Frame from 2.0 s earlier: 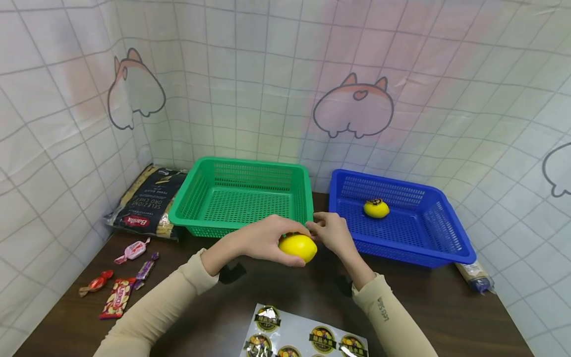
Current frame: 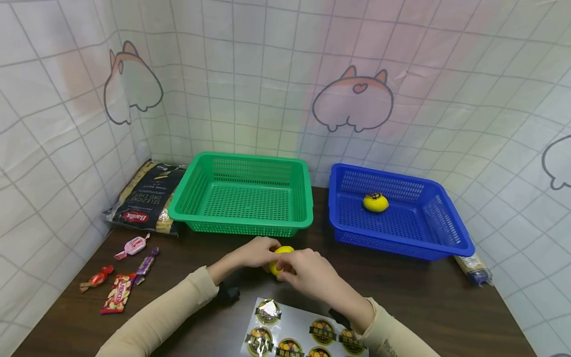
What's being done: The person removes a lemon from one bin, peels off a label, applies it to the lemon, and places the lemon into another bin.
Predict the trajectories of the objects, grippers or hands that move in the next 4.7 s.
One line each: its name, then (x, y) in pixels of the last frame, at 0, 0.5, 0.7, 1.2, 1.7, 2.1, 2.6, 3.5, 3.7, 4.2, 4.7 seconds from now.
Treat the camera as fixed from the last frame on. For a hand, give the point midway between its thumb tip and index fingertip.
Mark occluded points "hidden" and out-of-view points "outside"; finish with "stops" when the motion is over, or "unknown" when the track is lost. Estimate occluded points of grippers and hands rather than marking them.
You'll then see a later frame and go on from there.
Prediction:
round black and gold sticker: (269, 311) (269, 311) (269, 311) (269, 311) (269, 311) (265, 318) (266, 317) hidden hidden (288, 262) (286, 257)
right hand: (278, 269) (268, 295) (267, 298) (270, 298) (262, 305) (263, 308) (264, 307) (272, 290) (275, 281) (286, 256) (288, 249)

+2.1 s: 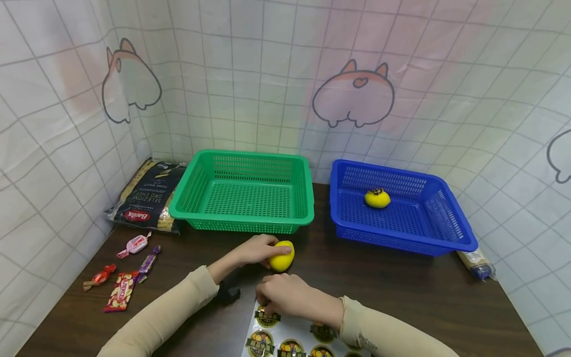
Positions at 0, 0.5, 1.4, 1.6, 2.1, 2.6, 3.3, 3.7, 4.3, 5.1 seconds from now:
round black and gold sticker: (267, 315) (267, 315) hidden hidden (290, 260) (287, 255) (286, 257) (287, 258) (283, 256) (282, 259)
right hand: (265, 306) (266, 305) (274, 287) (276, 279) (288, 253) (289, 247) (286, 246) (285, 247) (282, 243) (284, 247)

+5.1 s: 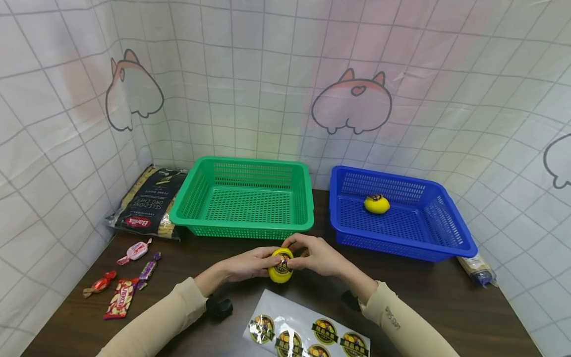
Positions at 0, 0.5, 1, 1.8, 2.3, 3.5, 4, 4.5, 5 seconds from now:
yellow lemon: (281, 266) (283, 269) (285, 266) (296, 264) (311, 259) (388, 187) (399, 178) (405, 183) (402, 196)
round black and gold sticker: (282, 264) (284, 268) (286, 264) (298, 262) (312, 260) (390, 187) (400, 177) (406, 180) (401, 193)
left hand: (286, 254) (289, 257) (289, 255) (293, 249) (298, 239) (330, 230) (335, 227) stops
right hand: (284, 252) (287, 255) (287, 256) (289, 253) (302, 252) (377, 183) (388, 174) (397, 177) (394, 195)

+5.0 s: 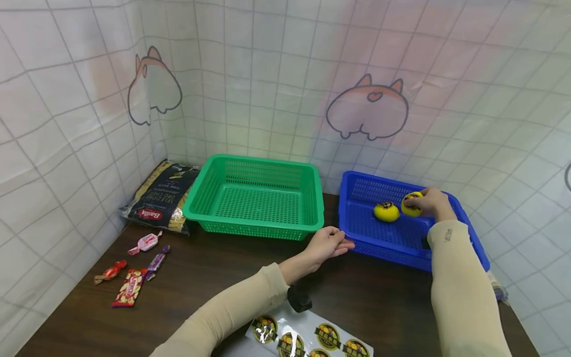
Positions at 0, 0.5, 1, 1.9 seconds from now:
yellow lemon: (413, 204) (410, 223) (407, 225) (413, 223)
round black and gold sticker: (413, 201) (410, 219) (407, 220) (416, 218)
right hand: (405, 203) (402, 217) (400, 220) (387, 196)

